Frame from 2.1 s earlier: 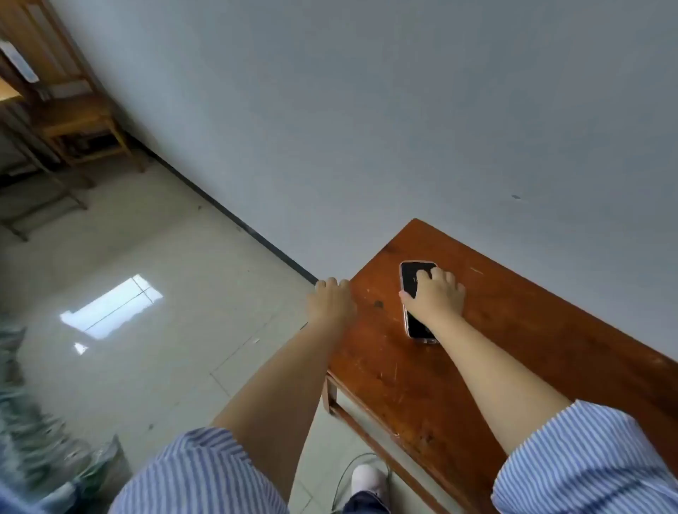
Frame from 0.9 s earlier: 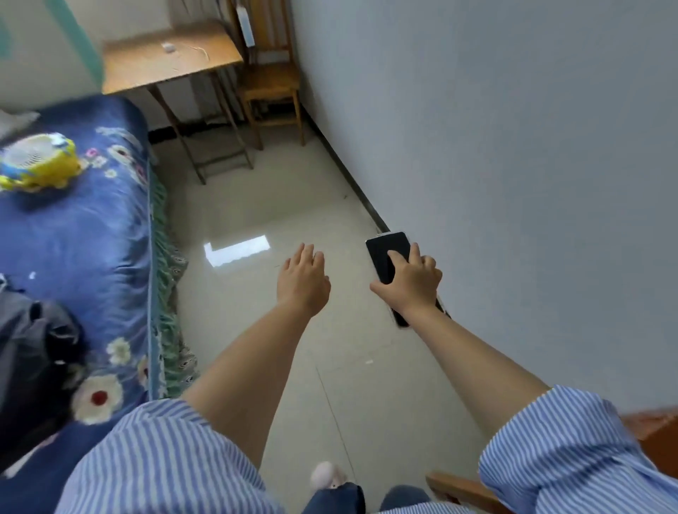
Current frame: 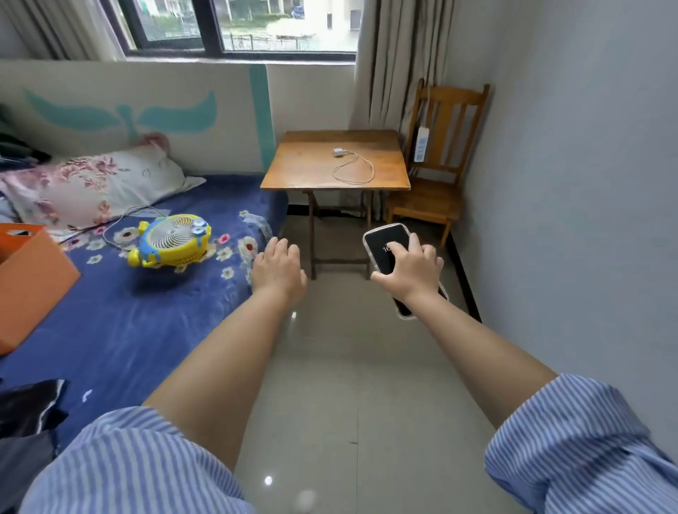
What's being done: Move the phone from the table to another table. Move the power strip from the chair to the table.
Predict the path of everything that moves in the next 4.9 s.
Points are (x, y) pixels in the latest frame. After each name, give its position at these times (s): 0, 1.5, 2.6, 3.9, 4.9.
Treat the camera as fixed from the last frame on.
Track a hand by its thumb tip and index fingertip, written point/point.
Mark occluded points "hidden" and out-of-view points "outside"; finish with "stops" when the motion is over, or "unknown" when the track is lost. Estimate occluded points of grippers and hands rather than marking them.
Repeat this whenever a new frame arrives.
black smartphone in clear case: (403, 270) (305, 147) (293, 168) stops
left hand: (300, 268)/(291, 246) (270, 151)/(268, 152) (281, 175)/(277, 170) (424, 104)/(424, 97) (426, 101)/(423, 107)
right hand: (374, 273)/(389, 247) (292, 147)/(299, 145) (300, 164)/(304, 162) (458, 96)/(461, 92) (446, 96)/(442, 87)

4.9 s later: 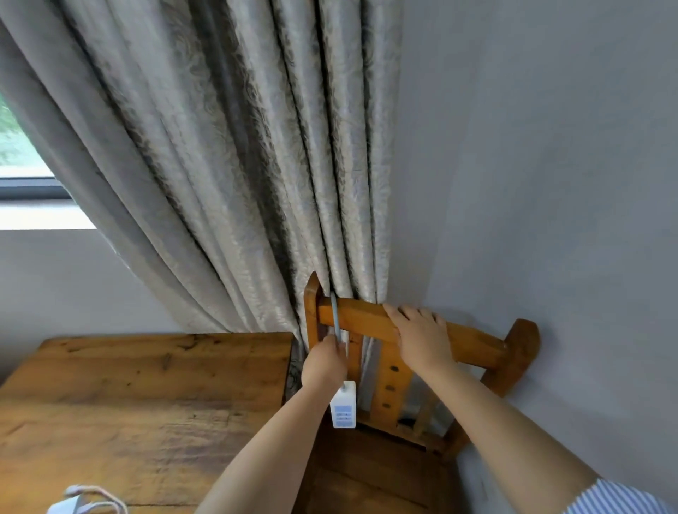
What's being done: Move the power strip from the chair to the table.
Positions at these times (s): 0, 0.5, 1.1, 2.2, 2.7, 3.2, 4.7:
white power strip with blue sockets: (343, 405) (310, 432) (291, 363) (267, 398) (267, 343) (228, 482) outside
left hand: (338, 340)/(332, 342) (309, 296)/(310, 313) (300, 276)/(298, 283) (291, 267)/(282, 294) (281, 255)/(278, 271) (228, 340)/(226, 362) outside
right hand: (399, 327)/(385, 294) (400, 323)/(385, 292) (390, 325)/(385, 297) (385, 331)/(384, 300) (384, 334)/(384, 299) (395, 351)/(390, 305) outside

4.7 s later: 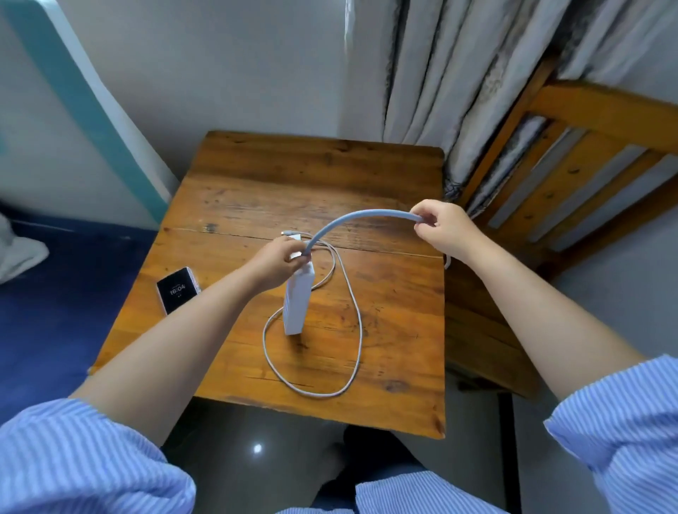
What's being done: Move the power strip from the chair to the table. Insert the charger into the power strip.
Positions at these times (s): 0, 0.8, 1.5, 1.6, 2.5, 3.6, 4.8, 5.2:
white power strip with blue sockets: (299, 296) (311, 170) (327, 185) (327, 183) stops
white charger adapter: hidden (295, 256) (295, 256) (295, 256) (297, 252) (332, 174) (332, 172) (329, 169)
white charging cable: (316, 395) (316, 395) (316, 395) (316, 395) (286, 302) (311, 212) stops
left hand: (308, 256)/(309, 259) (354, 165)/(362, 162) (372, 178)/(373, 179) (377, 182)/(376, 174) (272, 228)/(269, 212) (281, 213)/(274, 199) stops
right hand: (412, 222)/(404, 218) (415, 194)/(416, 192) (426, 201)/(433, 190) (425, 208)/(433, 189) (292, 253)/(299, 235) (334, 170)/(330, 162) (316, 155)/(325, 155) (340, 210)/(340, 209)

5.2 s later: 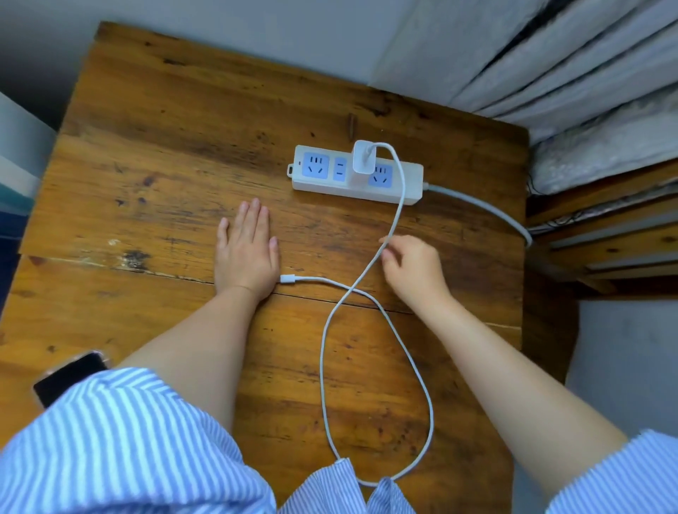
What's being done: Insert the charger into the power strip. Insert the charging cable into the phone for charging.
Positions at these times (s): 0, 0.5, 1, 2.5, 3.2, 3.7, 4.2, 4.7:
black smartphone in clear case: (80, 388) (80, 388) (80, 388) (127, 392) (152, 401) (158, 405) (152, 394) (126, 314)
white charging cable: (350, 295) (329, 462) outside outside outside outside outside (223, 510)
left hand: (270, 233)/(257, 202) (266, 236)/(257, 205) (280, 313)/(280, 282) (94, 496)/(120, 393) (124, 491)/(148, 395) (133, 493)/(160, 398) (145, 468)/(175, 380) (130, 380)/(150, 304)
right hand: (384, 250)/(379, 242) (369, 304)/(371, 303) (410, 402)/(425, 399) outside/(180, 500) (177, 498)/(191, 477) (195, 491)/(207, 484) (212, 453)/(220, 447) (267, 369)/(258, 355)

